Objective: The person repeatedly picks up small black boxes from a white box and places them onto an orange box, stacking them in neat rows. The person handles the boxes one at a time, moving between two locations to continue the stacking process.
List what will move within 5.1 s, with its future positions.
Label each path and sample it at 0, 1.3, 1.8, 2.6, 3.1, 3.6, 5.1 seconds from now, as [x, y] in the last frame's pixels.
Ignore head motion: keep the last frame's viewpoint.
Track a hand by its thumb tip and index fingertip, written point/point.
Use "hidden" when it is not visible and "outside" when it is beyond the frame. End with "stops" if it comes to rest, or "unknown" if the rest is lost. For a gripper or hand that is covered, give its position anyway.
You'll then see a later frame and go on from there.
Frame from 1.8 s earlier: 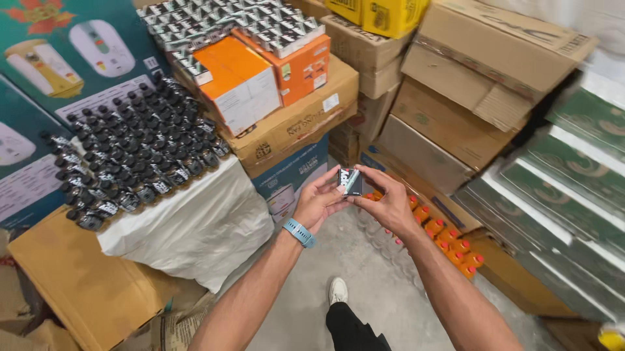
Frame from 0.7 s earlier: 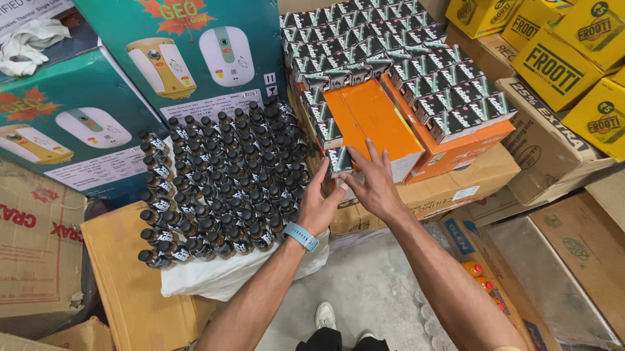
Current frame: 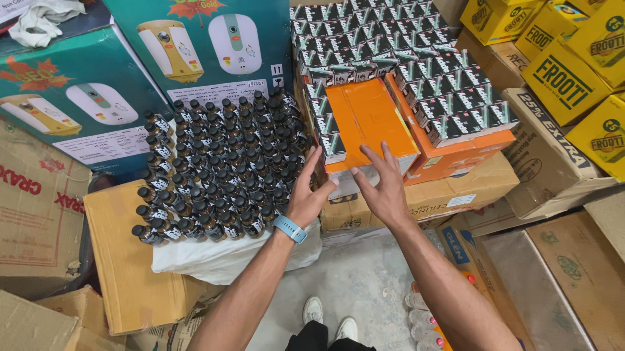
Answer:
left hand: [336, 182]/[320, 146] outside unknown
right hand: [353, 172]/[360, 148] outside unknown

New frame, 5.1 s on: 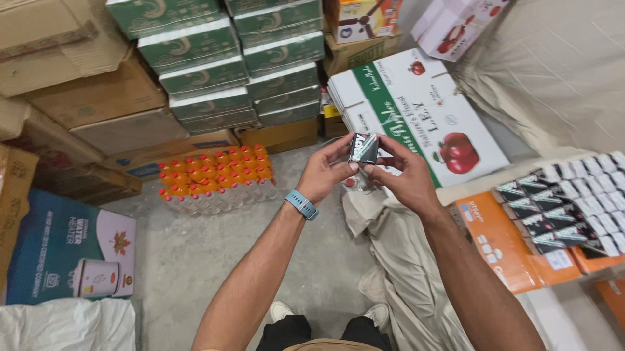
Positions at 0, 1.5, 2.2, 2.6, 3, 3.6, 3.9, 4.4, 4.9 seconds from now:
small black box: [364, 148] outside outside outside outside outside outside stops
left hand: [359, 169]/[352, 133] outside outside outside outside outside outside outside outside
right hand: [364, 170]/[375, 134] outside outside outside outside outside outside outside outside

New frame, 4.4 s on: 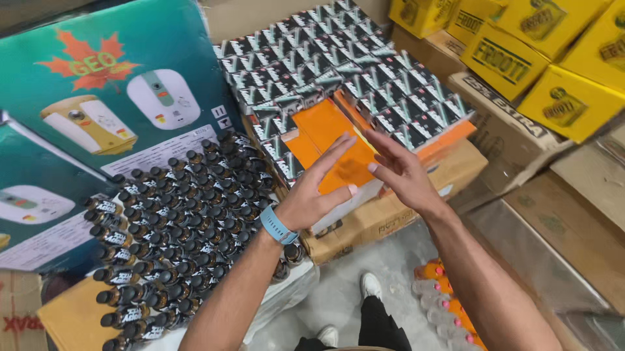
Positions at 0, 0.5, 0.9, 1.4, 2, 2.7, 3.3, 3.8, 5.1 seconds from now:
left hand: [355, 190]/[356, 138] [462, 313]/[504, 263] outside unknown
right hand: [368, 167]/[368, 129] [519, 330]/[553, 283] outside unknown

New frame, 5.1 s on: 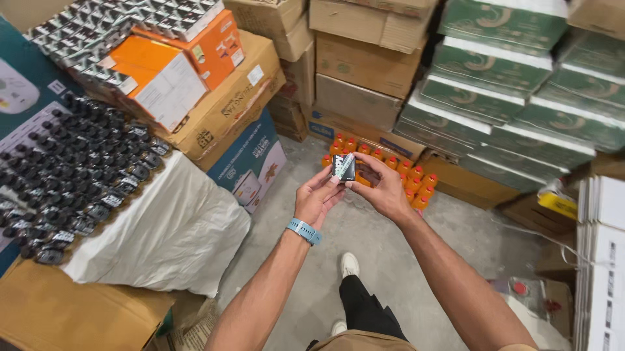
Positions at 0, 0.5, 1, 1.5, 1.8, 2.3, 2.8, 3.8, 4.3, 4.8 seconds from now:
small black box: [344, 168] [249, 102] [171, 72] [128, 72] [116, 72] [110, 70] stops
left hand: [338, 177]/[332, 165] [250, 113]/[244, 111] [185, 98]/[175, 94] [154, 51]/[127, 59] [144, 48]/[119, 60] [139, 52]/[113, 57] [163, 69]/[144, 45] [415, 196]/[447, 161] outside outside
right hand: [345, 186]/[353, 152] [259, 119]/[254, 92] [184, 89]/[179, 66] [143, 80]/[130, 63] [135, 78]/[124, 71] [127, 72]/[117, 60] [167, 52]/[158, 36] [464, 220]/[498, 197] outside outside

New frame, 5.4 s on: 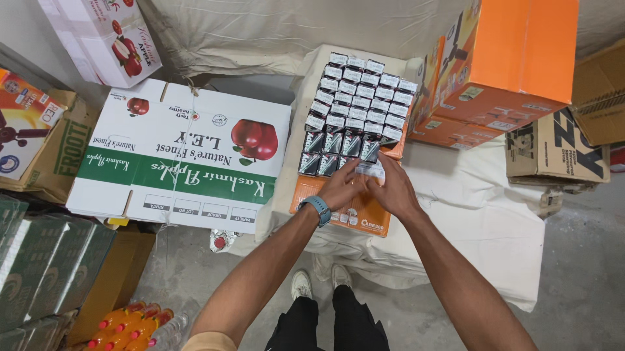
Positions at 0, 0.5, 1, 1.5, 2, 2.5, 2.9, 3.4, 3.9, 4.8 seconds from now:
small black box: [369, 150] [366, 160] [347, 147] [188, 289] outside outside hidden hidden hidden hidden
left hand: [364, 187]/[360, 158] [367, 171]/[356, 147] [336, 158]/[325, 142] [194, 301]/[168, 279] outside outside outside unknown
right hand: [369, 181]/[377, 152] [363, 174]/[371, 152] [352, 168]/[358, 117] [223, 294]/[190, 234] outside outside unknown

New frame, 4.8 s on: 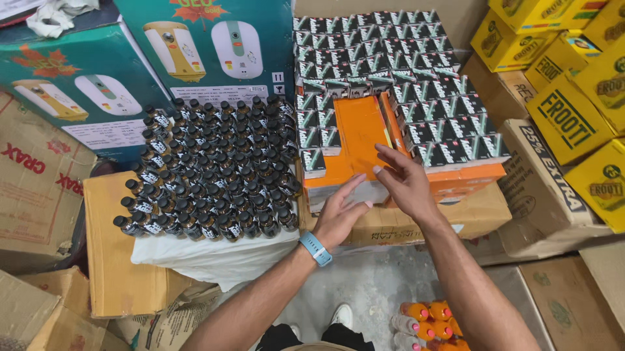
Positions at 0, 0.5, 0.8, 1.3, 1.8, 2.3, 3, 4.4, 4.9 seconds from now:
left hand: [371, 204]/[365, 173] [375, 287]/[406, 246] outside outside unknown
right hand: [376, 170]/[376, 147] [425, 302]/[452, 270] outside unknown

